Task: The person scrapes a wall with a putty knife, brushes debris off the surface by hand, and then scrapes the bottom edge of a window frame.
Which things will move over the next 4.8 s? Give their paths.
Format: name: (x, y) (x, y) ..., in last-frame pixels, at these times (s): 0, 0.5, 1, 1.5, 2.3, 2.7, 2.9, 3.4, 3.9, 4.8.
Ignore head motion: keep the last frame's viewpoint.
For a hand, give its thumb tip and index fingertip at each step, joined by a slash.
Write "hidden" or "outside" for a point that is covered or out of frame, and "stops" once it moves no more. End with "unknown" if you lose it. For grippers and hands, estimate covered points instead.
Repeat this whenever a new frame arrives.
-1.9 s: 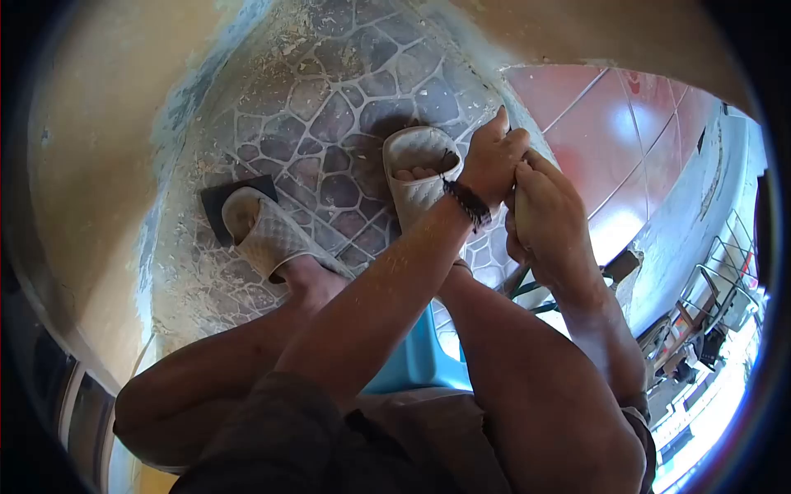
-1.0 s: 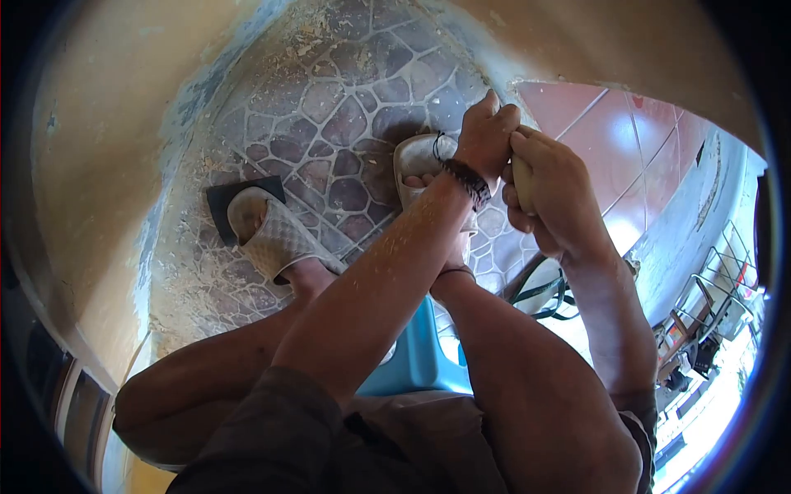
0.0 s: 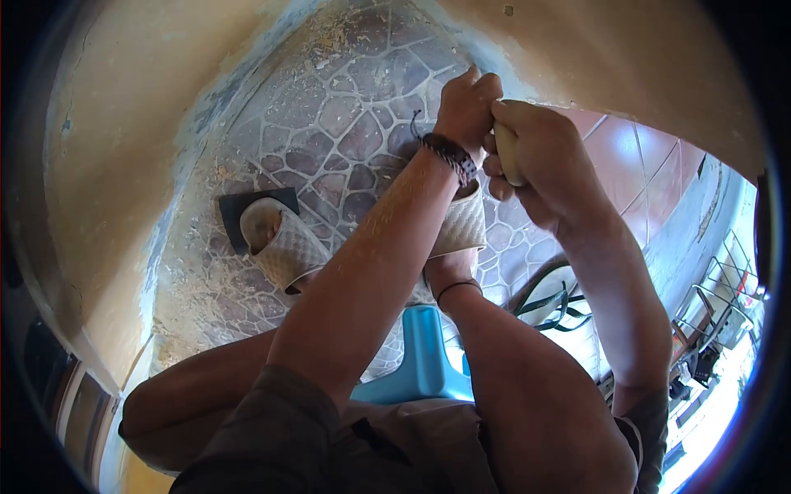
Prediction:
putty knife with cream handle: (498, 123) (468, 96) (538, 219) (554, 171) (482, 72) (427, 62) (438, 48) (438, 53) (456, 65) (480, 77)
left hand: (503, 112)/(492, 110) (476, 77)/(472, 79) (477, 94)/(468, 64) (459, 102)/(447, 65) (481, 60)/(496, 68) (436, 54)/(448, 60) (433, 41)/(448, 49) (427, 49)/(445, 53) (437, 47)/(467, 61) (491, 81)/(455, 36)
right hand: (498, 100)/(488, 128) (449, 98)/(448, 102) (539, 253)/(538, 228) (568, 214)/(572, 162) (484, 83)/(482, 47) (394, 79)/(407, 35) (414, 60)/(428, 25) (414, 74)/(431, 35) (433, 101)/(446, 41) (503, 117)/(494, 98)

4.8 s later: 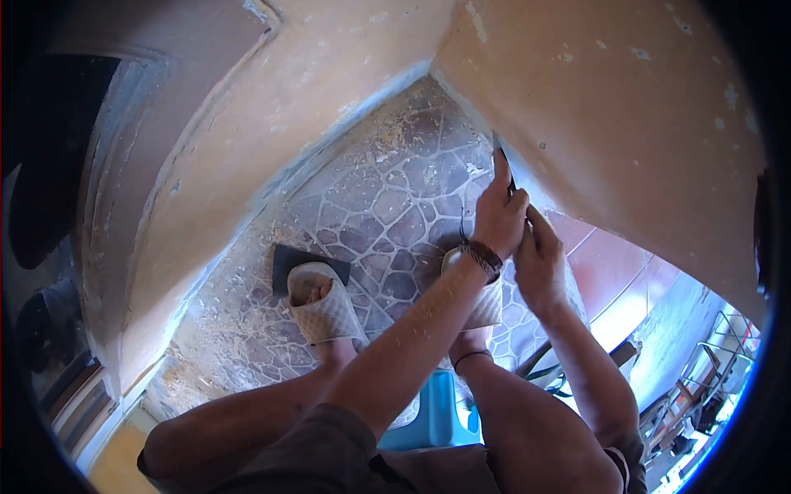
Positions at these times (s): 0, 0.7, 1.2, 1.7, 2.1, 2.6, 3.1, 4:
putty knife with cream handle: (513, 191) (511, 198) (513, 196) (546, 254) (529, 223) (482, 158) (446, 146) (453, 205)
left hand: (521, 194)/(496, 150) (517, 205)/(497, 156) (518, 204)/(498, 153) (547, 236)/(538, 209) (531, 215)/(547, 222) (473, 140)/(508, 159) (453, 129)/(479, 140) (454, 200)/(463, 212)
right hand: (527, 228)/(522, 209) (517, 237)/(519, 215) (519, 234)/(520, 214) (551, 303)/(555, 251) (548, 239)/(532, 240) (482, 159)/(475, 170) (408, 152)/(432, 133) (449, 207)/(435, 206)

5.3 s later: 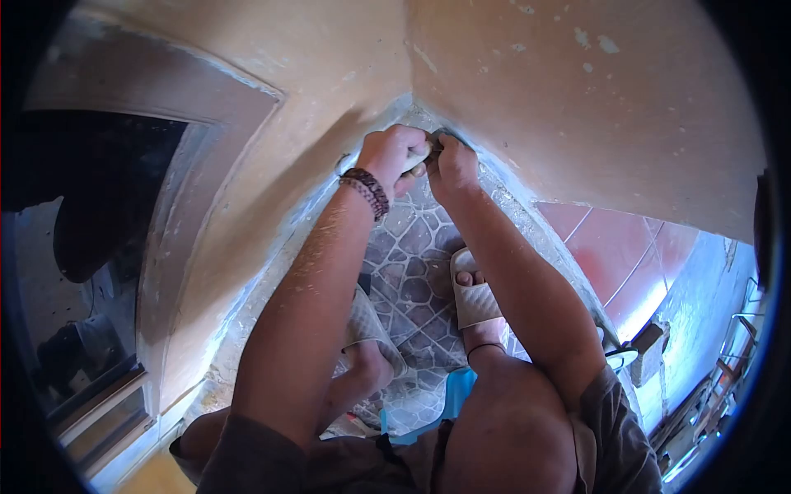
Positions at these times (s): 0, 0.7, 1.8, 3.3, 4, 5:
putty knife with cream handle: (428, 148) (468, 271) (393, 168) (391, 130) (385, 135) (377, 143)
left hand: (417, 143)/(422, 151) (485, 290)/(458, 259) (405, 264)/(364, 210) unknown
right hand: (438, 137)/(427, 137) (453, 244)/(457, 258) (393, 183)/(405, 175) (389, 125)/(405, 114) (383, 133)/(395, 120) (385, 145)/(396, 135)

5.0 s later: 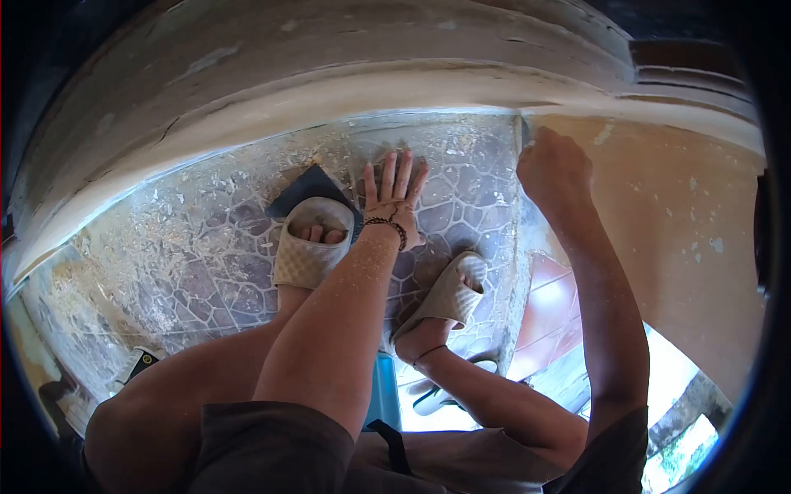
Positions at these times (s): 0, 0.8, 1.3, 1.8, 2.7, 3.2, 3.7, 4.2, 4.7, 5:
putty knife with cream handle: (529, 142) (534, 170) (523, 158) (534, 148) (531, 151) (524, 162) (532, 193) (547, 215) (518, 345) (518, 338)
right hand: (542, 154)/(546, 152) (542, 174)/(547, 175) (523, 164)/(528, 166) (542, 147)/(548, 144) (541, 149)/(548, 147) (541, 166)/(545, 162) (537, 192)/(543, 192) (554, 221)/(560, 212) (520, 362)/(521, 350) (516, 351)/(516, 340)

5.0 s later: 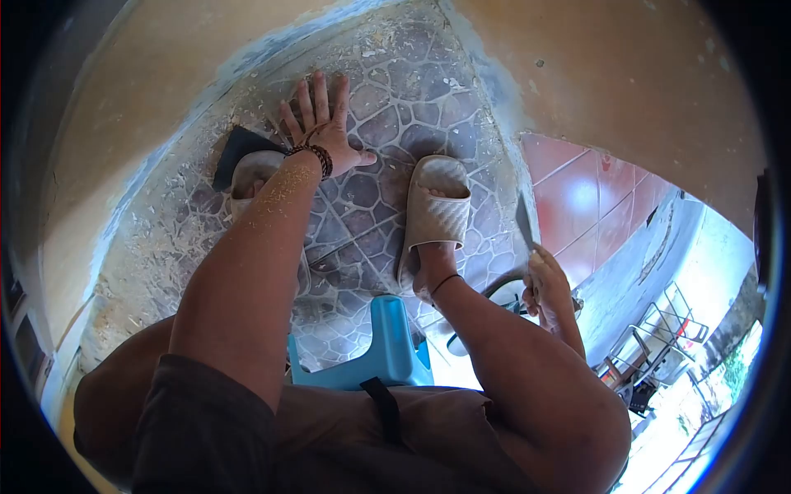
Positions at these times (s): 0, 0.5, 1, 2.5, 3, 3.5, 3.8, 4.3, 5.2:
putty knife with cream handle: (530, 247) (517, 234) (524, 221) (517, 188) (513, 158) (508, 123) (510, 114) (498, 186) (508, 238)
left hand: (366, 159)/(341, 78) (512, 208)/(510, 199) (538, 203)/(540, 203) (519, 169)/(528, 172) (525, 143)/(530, 146) (517, 110)/(525, 112) (523, 97)/(530, 99) (481, 145)/(469, 137) (492, 170)/(484, 160)
right hand: (530, 264)/(530, 249) (520, 219)/(516, 208) (533, 202)/(518, 197) (525, 166)/(508, 165) (502, 167)/(510, 149) (503, 114)/(501, 113) (508, 120)/(516, 111) (498, 198)/(512, 181) (501, 253)/(502, 244)

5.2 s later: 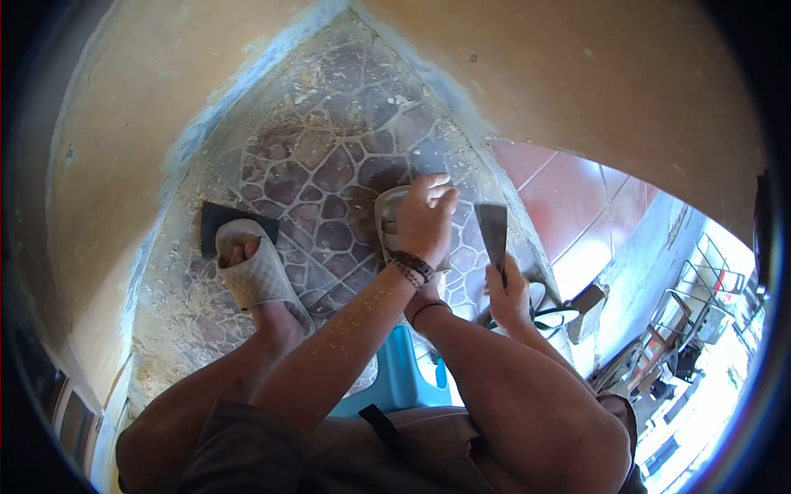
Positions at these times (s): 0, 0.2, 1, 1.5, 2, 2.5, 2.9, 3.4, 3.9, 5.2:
putty knife with cream handle: (498, 253) (511, 285) (507, 303) (531, 331) (542, 297) (538, 296) (531, 259) (525, 255) (517, 227) (506, 198)
left hand: (457, 192)/(449, 181) (458, 196)/(451, 198) (547, 296)/(520, 276) (530, 286)/(506, 267) (499, 273)/(477, 256) (506, 253)/(491, 241) (531, 280)/(519, 272) (519, 281)/(507, 273) (498, 270)/(491, 261) (526, 221)/(498, 178)
right hand: (491, 271)/(494, 260) (504, 305)/(509, 286) (505, 319)/(516, 303) (527, 339)/(527, 335) (539, 305)/(539, 305) (536, 300)/(533, 302) (534, 271)/(534, 270) (523, 268)/(525, 268) (519, 241)/(519, 241) (488, 238)/(502, 209)

